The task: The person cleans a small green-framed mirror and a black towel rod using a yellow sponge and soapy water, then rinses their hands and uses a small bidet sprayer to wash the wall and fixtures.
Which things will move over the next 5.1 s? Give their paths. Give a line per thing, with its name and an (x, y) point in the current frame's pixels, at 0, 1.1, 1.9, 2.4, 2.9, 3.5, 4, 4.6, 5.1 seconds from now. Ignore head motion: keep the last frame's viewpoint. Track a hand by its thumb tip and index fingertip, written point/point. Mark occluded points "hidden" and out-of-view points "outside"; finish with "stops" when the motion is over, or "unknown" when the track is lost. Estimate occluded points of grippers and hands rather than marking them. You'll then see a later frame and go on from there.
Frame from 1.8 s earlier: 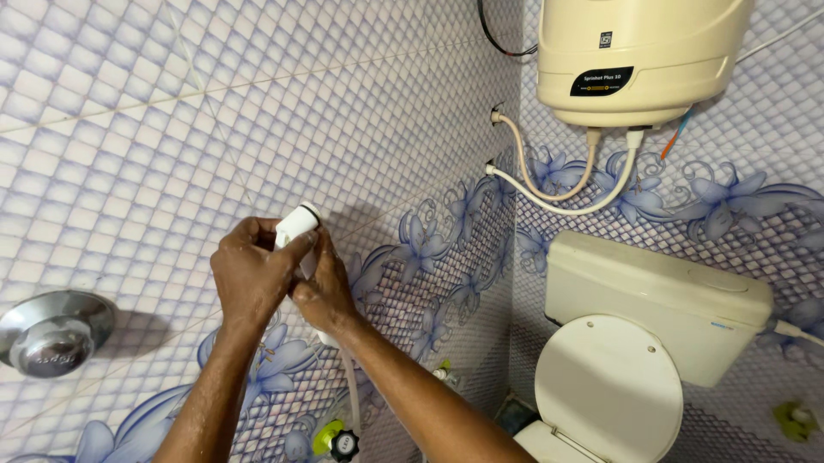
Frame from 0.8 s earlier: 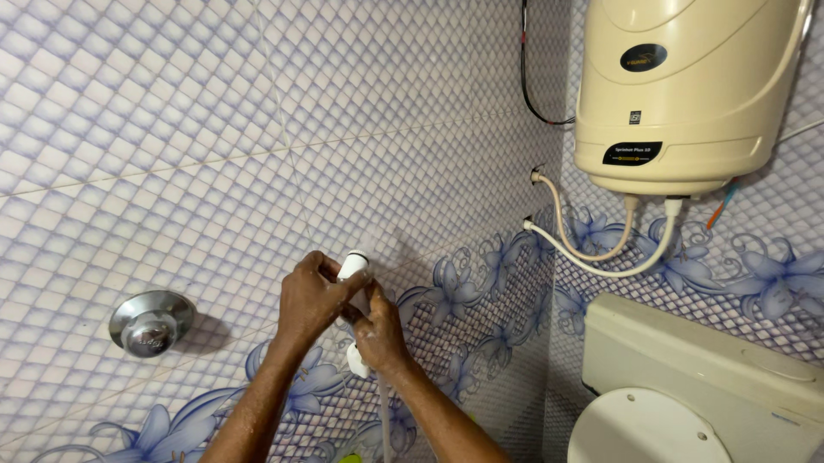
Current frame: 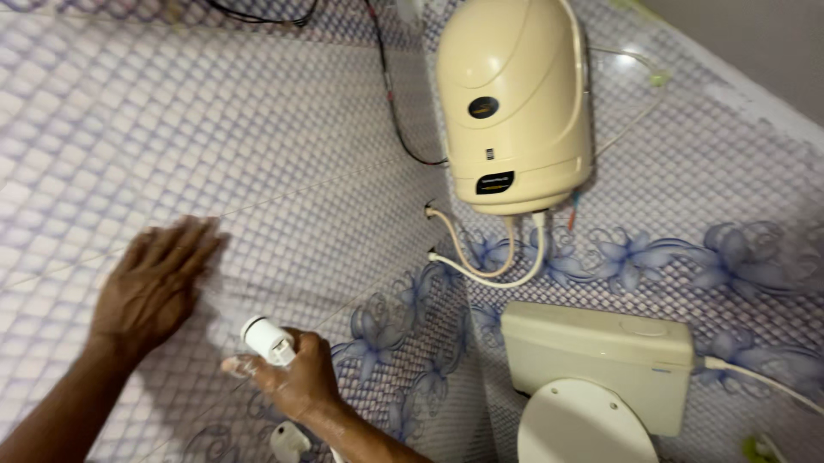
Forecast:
white bidet sprayer with hose: (274, 346) (244, 317) (274, 301) (232, 277) (202, 227) (141, 88) (131, 174) (169, 185) (261, 153)
left hand: (202, 279)/(222, 230) (162, 217)/(173, 208) (201, 415)/(218, 406) (153, 342)/(156, 335) (137, 244)/(137, 224) (128, 224)/(136, 217) (39, 135)/(76, 124) (206, 333)/(212, 331) (214, 359)/(235, 341)
right hand: (231, 362)/(252, 362) (214, 311)/(229, 318) (245, 308)/(263, 274) (210, 286)/(215, 249) (172, 236)/(183, 200) (103, 81)/(123, 64) (80, 180)/(136, 135) (116, 191)/(158, 150) (230, 155)/(253, 123)

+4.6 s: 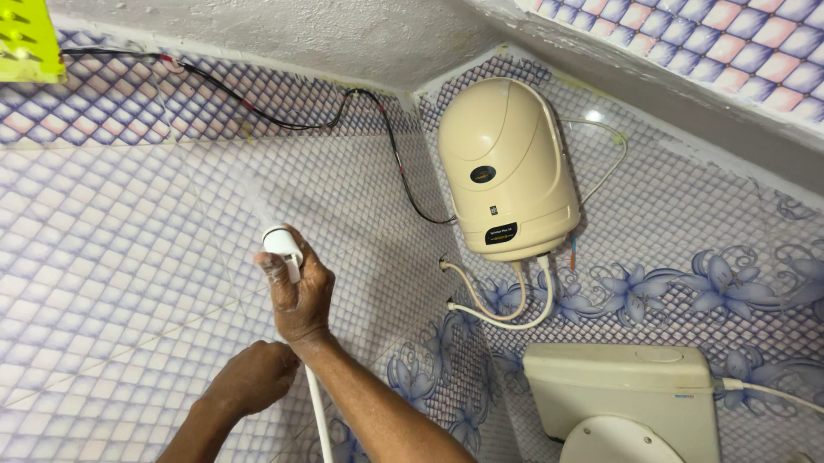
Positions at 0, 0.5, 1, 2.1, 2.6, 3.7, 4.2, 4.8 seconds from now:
white bidet sprayer with hose: (285, 251) (337, 225) (337, 226) (347, 217) (362, 203) (401, 198) (407, 193) (410, 197)
left hand: (290, 369)/(292, 369) (294, 393)/(306, 380) (280, 348)/(286, 331) (320, 355)/(333, 326) (345, 352)/(362, 324) (356, 351)/(369, 322) (364, 350)/(377, 325) (379, 339)/(394, 310)
right hand: (264, 255)/(273, 231) (323, 228)/(327, 207) (320, 231)/(318, 207) (331, 220)/(343, 193) (350, 202)/(348, 201) (383, 194)/(392, 212) (392, 188)/(399, 210) (392, 192)/(402, 215)

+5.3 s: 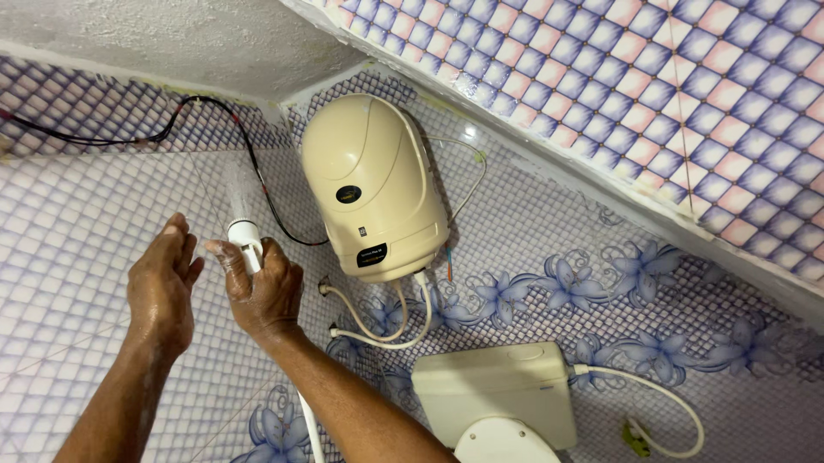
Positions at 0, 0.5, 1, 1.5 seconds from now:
white bidet sprayer with hose: (247, 243) (263, 239) (265, 238) (253, 216)
left hand: (174, 234)/(181, 222) (213, 227)/(227, 219) (213, 237)/(253, 245) (198, 228)/(252, 231)
right hand: (215, 245)/(243, 267) (230, 240)/(256, 263) (237, 240)/(261, 257) (222, 218)/(253, 235)

